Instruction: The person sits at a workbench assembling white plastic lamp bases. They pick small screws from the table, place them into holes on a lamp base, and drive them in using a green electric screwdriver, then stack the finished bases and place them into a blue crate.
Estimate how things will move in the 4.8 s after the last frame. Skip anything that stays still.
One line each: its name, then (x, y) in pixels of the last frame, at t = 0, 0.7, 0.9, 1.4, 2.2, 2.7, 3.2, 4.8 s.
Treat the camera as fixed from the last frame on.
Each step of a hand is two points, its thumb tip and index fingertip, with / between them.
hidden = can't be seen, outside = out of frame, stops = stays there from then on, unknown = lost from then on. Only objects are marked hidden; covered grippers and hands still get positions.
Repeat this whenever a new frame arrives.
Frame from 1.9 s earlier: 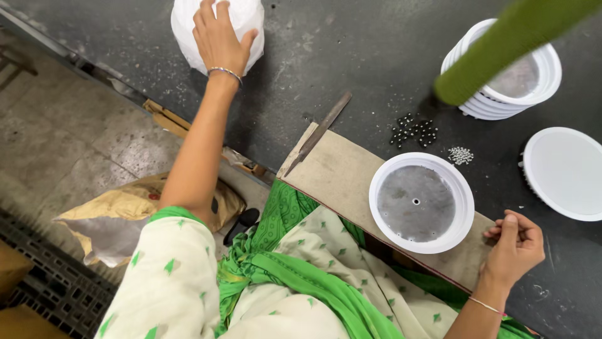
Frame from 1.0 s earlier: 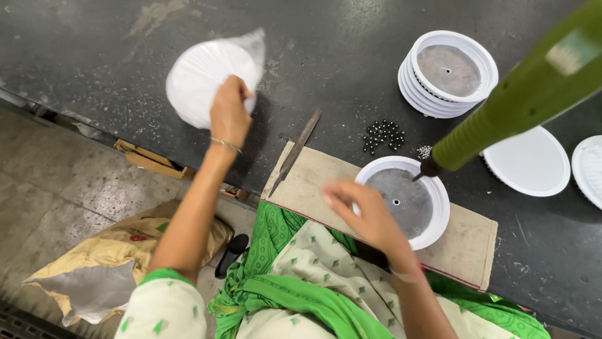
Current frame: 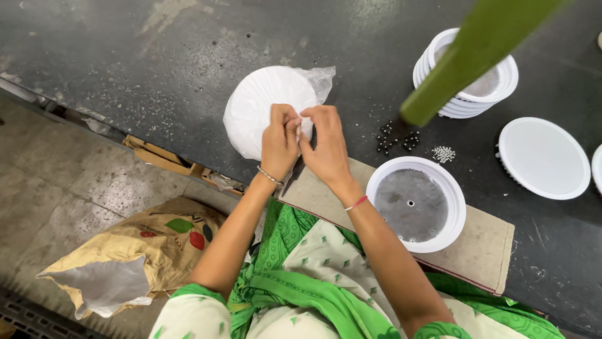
clear plastic bag of white discs: (273, 111) (285, 109) (293, 102) (299, 99) (293, 99) (295, 84) stops
white plastic diffuser disc: hidden (290, 102) (290, 102) (298, 97) (324, 139) (367, 237) (425, 241) (399, 270)
left hand: (294, 116)/(292, 116) (258, 107)/(258, 105) (214, 99)/(217, 99) (278, 90)/(261, 79) (290, 124)/(281, 100) (296, 95)/(284, 76) (272, 105)/(260, 93) (369, 225)/(383, 218)
right hand: (305, 133)/(308, 116) (345, 104)/(346, 103) (346, 107)/(352, 105) (326, 99)/(341, 93) (356, 165)/(344, 159) (403, 239)/(389, 228) (454, 237)/(452, 227) unknown

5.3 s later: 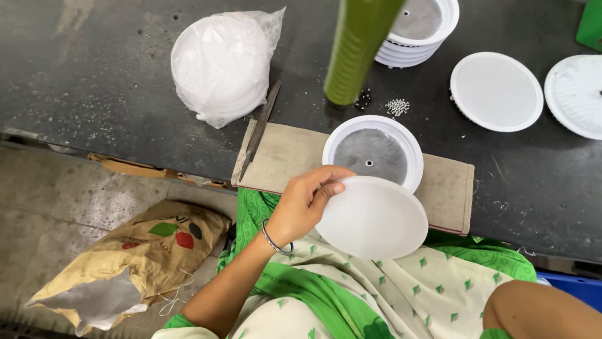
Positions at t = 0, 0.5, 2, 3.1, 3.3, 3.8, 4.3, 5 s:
white plastic diffuser disc: (372, 218) (374, 207) (381, 196) (370, 163) (369, 164) (368, 165) (364, 179) (357, 184)
round white plastic lamp base: (373, 160) (373, 160) (373, 160) (373, 160) (373, 160) (372, 160) (369, 177) (363, 181)
left hand: (339, 185)/(351, 176) (329, 189)/(345, 183) (325, 178)/(332, 162) (333, 168)/(330, 147) (332, 168)/(328, 147) (330, 169)/(328, 147) (342, 157)/(325, 154) (329, 167)/(314, 158)

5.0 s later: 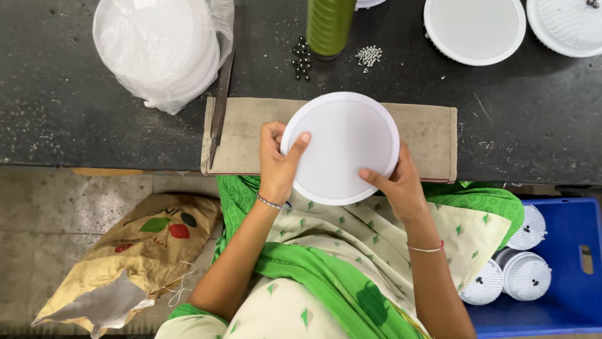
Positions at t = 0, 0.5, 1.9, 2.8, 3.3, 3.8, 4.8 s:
white plastic diffuser disc: (340, 148) (362, 150) hidden hidden hidden hidden (317, 127)
round white plastic lamp base: (340, 148) (363, 142) (333, 162) (332, 162) (332, 162) (337, 160) (316, 121)
left hand: (308, 135)/(291, 128) (345, 155)/(348, 129) (326, 185)/(330, 171) (327, 186)/(330, 172) (326, 186)/(330, 172) (324, 182)/(333, 169) (296, 124)/(290, 107)
right hand: (362, 173)/(380, 138) (374, 162)/(401, 119) (354, 179)/(353, 159) (355, 179)/(354, 160) (355, 179)/(354, 160) (355, 176)/(358, 156) (319, 149)/(374, 106)

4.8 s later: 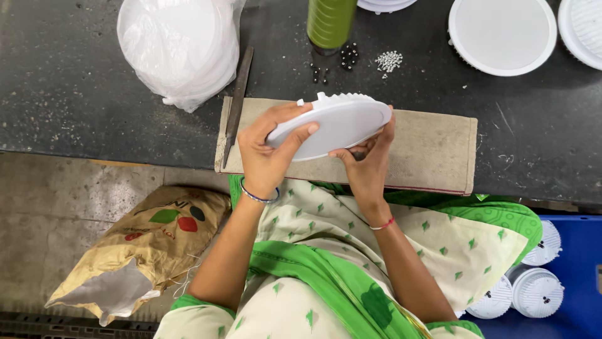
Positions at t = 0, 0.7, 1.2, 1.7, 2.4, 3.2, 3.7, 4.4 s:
round white plastic lamp base: (331, 125) (383, 154) (382, 155) (368, 159) (365, 157) (368, 150) (376, 149) (378, 148)
green electric screwdriver: (330, 23) (330, 23) (330, 23) (330, 23) (330, 23) (330, 23) (517, 93) (551, 112)
small silver screw: hidden hidden (382, 72) (385, 161) (381, 164) (373, 154) (382, 152) (387, 155)
left hand: (310, 127)/(305, 110) (359, 165)/(379, 153) (358, 168)/(380, 156) (357, 167)/(364, 142) (363, 167)/(363, 141) (359, 161)/(353, 137) (359, 163)/(372, 140) (365, 161)/(378, 140)
right hand: (331, 152)/(389, 111) (399, 83)/(398, 77) (387, 73)/(385, 69) (402, 159)/(393, 149) (393, 166)/(386, 160) (389, 76)/outside (568, 12)/(523, 53) (564, 65)/(535, 111)

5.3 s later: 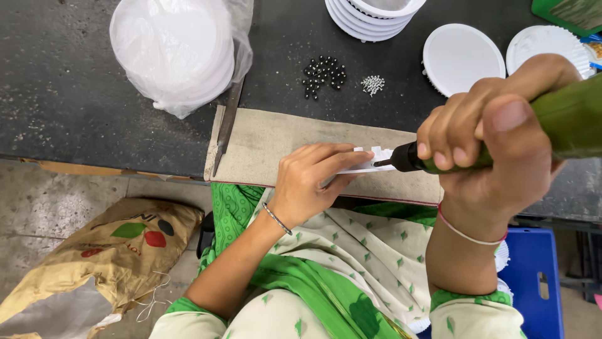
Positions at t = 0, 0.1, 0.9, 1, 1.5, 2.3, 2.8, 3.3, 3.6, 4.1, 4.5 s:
white plastic diffuser disc: hidden hidden hidden (344, 159) (339, 134) hidden hidden hidden hidden hidden hidden
round white plastic lamp base: (365, 161) (363, 162) (358, 160) (342, 152) (339, 133) (352, 180) (358, 181) (359, 178) (358, 177) (352, 177) (353, 176)
green electric screwdriver: (522, 130) (518, 129) (468, 48) (289, 12) stops
small silver screw: hidden hidden hidden hidden hidden hidden hidden (366, 92) (383, 141) (359, 183) (362, 181)
left hand: (351, 174)/(366, 152) (350, 174)/(365, 148) (347, 170)/(352, 143) (334, 161)/(332, 133) (306, 140)/(281, 101) (333, 191)/(350, 183) (335, 192)/(363, 183) (338, 191)/(364, 179) (336, 192)/(354, 176) (338, 186)/(341, 160) (340, 184)/(343, 158)
right hand: (509, 100)/(495, 130) (501, 102)/(491, 126) (445, 52)/(434, 46) (464, 91)/(439, 66) (357, 160)/(366, 142) (373, 196)/(389, 159) (369, 102)/(375, 98) (369, 91)/(371, 87) (393, 138)/(390, 132) (371, 187)/(363, 177) (381, 181)/(372, 172)

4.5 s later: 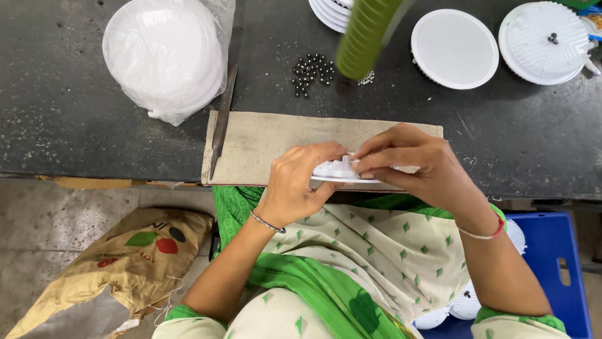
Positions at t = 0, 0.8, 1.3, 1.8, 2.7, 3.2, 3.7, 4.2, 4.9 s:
round white plastic lamp base: (348, 169) (361, 163) (362, 164) (362, 163) (361, 161) (361, 161) (359, 159) (364, 153) (343, 170)
green electric screwdriver: (367, 36) (512, 126) (507, 132) (506, 130) (505, 127) (505, 125) (508, 121) (533, 97) (392, 31)
small silver screw: (357, 174) (364, 171) (367, 173) (368, 169) (366, 165) (365, 165) (368, 162) (371, 157) hidden
left hand: (337, 179)/(337, 152) (336, 176)/(354, 162) (337, 176)/(356, 163) (338, 175)/(357, 161) (340, 174)/(356, 158) (338, 174)/(356, 158) (351, 169)/(344, 124) (359, 163)/(348, 110) (320, 180)/(331, 157)
right hand: (377, 172)/(366, 164) (542, 81)/(526, 95) (552, 86)/(526, 116) (532, 96)/(518, 118) (534, 91)/(515, 121) (527, 85)/(513, 111) (506, 84)/(511, 96) (477, 75)/(496, 83) (356, 20)/(373, 11)

